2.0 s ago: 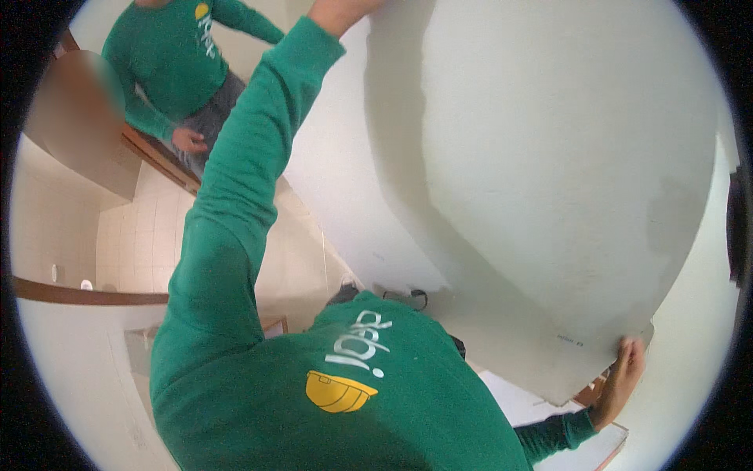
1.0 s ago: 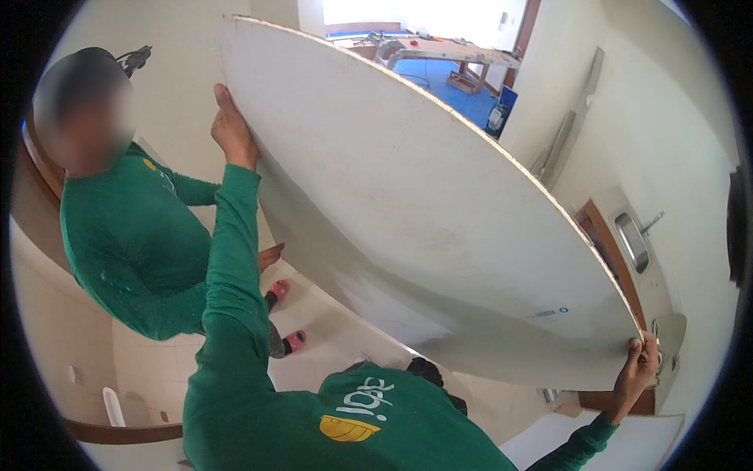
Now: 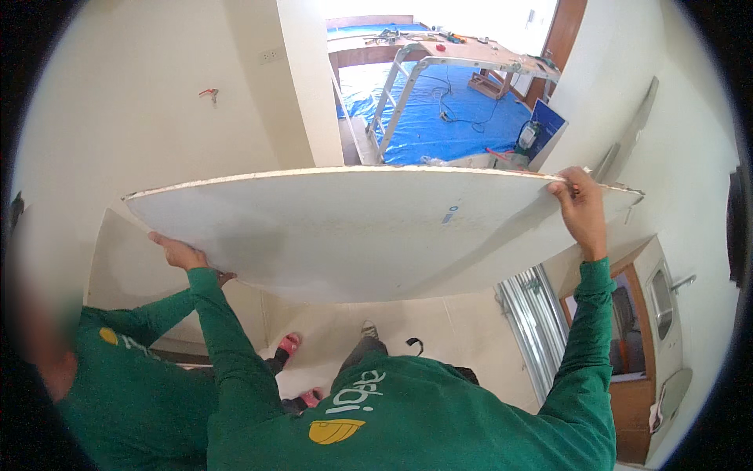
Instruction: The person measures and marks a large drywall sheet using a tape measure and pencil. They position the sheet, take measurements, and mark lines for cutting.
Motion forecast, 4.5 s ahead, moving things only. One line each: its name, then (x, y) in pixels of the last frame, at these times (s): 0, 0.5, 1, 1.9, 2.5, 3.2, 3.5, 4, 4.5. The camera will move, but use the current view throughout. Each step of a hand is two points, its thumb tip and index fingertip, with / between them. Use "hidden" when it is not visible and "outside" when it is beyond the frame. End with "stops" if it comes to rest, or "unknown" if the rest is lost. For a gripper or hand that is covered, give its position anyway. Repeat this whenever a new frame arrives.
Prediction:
large white drywall sheet: (376, 233) (349, 214) (344, 215) (369, 188) (369, 188) (390, 200) (409, 215) (436, 198) (438, 179)
left hand: (151, 233)/(174, 229) (161, 224)/(181, 229) (166, 222)/(176, 236) (392, 289)/(394, 288) (500, 107)/(498, 98) (445, 70)/(434, 73) (431, 60)/(407, 70) (442, 57)/(411, 77) (443, 58)/(414, 77)
right hand: (551, 185)/(560, 184) (451, 115)/(463, 111) (415, 105)/(425, 103) (486, 380)/(491, 380) (479, 384)/(483, 383) (513, 178)/(515, 183) (449, 66)/(457, 58) (432, 53)/(438, 46) (429, 53)/(434, 51)

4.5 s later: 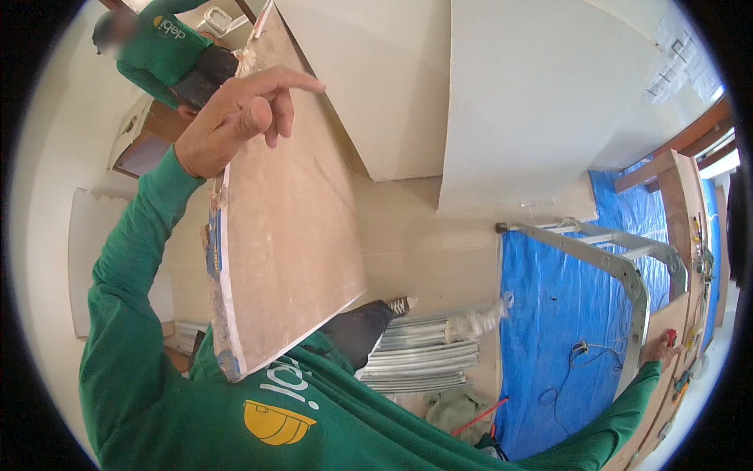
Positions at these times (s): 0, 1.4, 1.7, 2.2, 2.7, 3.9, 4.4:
red tape measure: (671, 338) (570, 414) (319, 446) (179, 352) (178, 247) (258, 33) outside
yellow pencil: hidden (539, 415) (296, 420) (223, 389) (269, 396) (293, 344) (260, 164)
left hand: (253, 115)/(313, 88) (109, 114)/(167, 44) (149, 354)/(190, 353) (209, 350)/(246, 350) (227, 236)/(239, 235) (283, 41)/(287, 38) outside
right hand: (669, 326)/(671, 340) (568, 421)/(575, 408) (336, 461)/(345, 431) (214, 364)/(234, 364) (268, 372)/(280, 374) (314, 357)/(317, 347) (263, 158)/(281, 152)

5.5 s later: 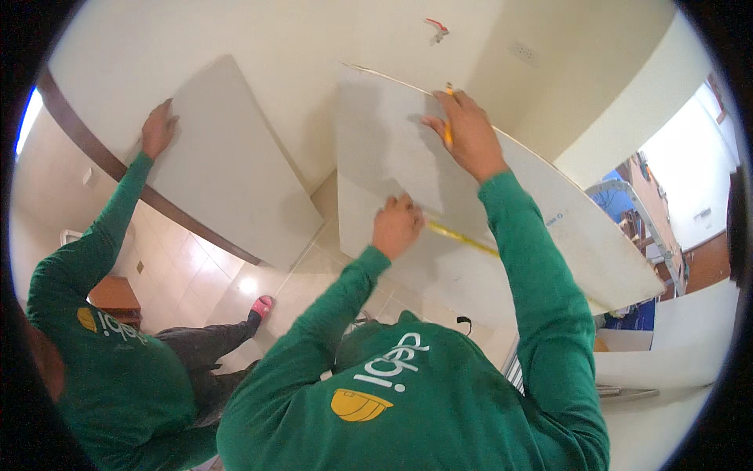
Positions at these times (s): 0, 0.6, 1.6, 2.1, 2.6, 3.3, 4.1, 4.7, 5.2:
large white drywall sheet: (459, 218) (441, 216) (485, 239) (481, 231) (456, 228) stops
red tape measure: (407, 215) (364, 273) (342, 275) (377, 289) (445, 268) (356, 236) (400, 227) (425, 206) (427, 174)
yellow pencil: (448, 118) hidden (655, 302) (650, 300) (551, 343) (497, 348) (575, 324) (608, 296) (601, 296)
left hand: (422, 221)/(415, 218) (378, 278)/(372, 275) (353, 284)/(345, 279) (385, 299)/(378, 293) (456, 275)/(449, 270) (370, 247)/(355, 238) (380, 223)/(368, 219) (414, 202)/(402, 196) (448, 182)/(433, 175)
right hand: (428, 121)/(442, 97) (361, 71)/(371, 71) (655, 289)/(656, 290) (652, 281)/(650, 277) (556, 333)/(545, 337) (506, 337)/(497, 338) (579, 308)/(574, 305) (608, 278)/(604, 278) (615, 289)/(601, 279)

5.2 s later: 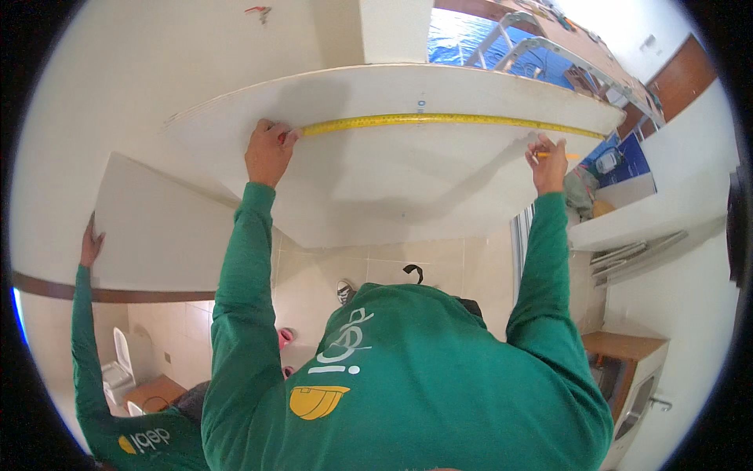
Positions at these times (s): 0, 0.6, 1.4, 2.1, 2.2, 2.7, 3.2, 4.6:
yellow pencil: (553, 155) (394, 126) (377, 130) (359, 130) (360, 120) (363, 115) (358, 113) (366, 110)
left hand: (299, 130)/(288, 132) (297, 121)/(284, 125) (296, 122)/(285, 127) (297, 121)/(280, 127) (299, 120)/(280, 126) (299, 117)/(278, 123) stops
right hand: (565, 141)/(542, 138) (368, 125)/(368, 122) (386, 145)/(381, 142) (362, 121)/(362, 129) (365, 116)/(363, 120) (355, 118)/(362, 115) (352, 117)/(360, 113) (357, 113)/(364, 108)

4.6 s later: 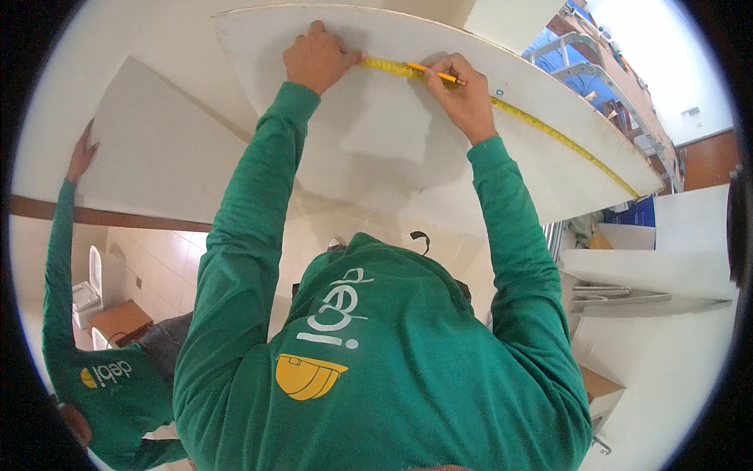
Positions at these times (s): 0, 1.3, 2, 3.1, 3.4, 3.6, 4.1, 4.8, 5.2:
red tape measure: (332, 54) (346, 207) (354, 206) (348, 195) (349, 192) (351, 195) hidden hidden hidden
yellow pencil: (438, 74) (402, 260) (409, 227) (380, 208) stops
left hand: (365, 56)/(337, 53) (353, 209)/(347, 209) (361, 209)/(353, 207) (357, 195)/(346, 191) (354, 190)/(347, 185) (353, 191)/(347, 185) (354, 192)/(347, 185) (350, 196)/(347, 191) (353, 191)/(348, 185)
right hand: (429, 74)/(437, 71) (399, 260)/(399, 259) (404, 226)/(403, 226) (377, 209)/(377, 204) (376, 207)/(376, 201) stops

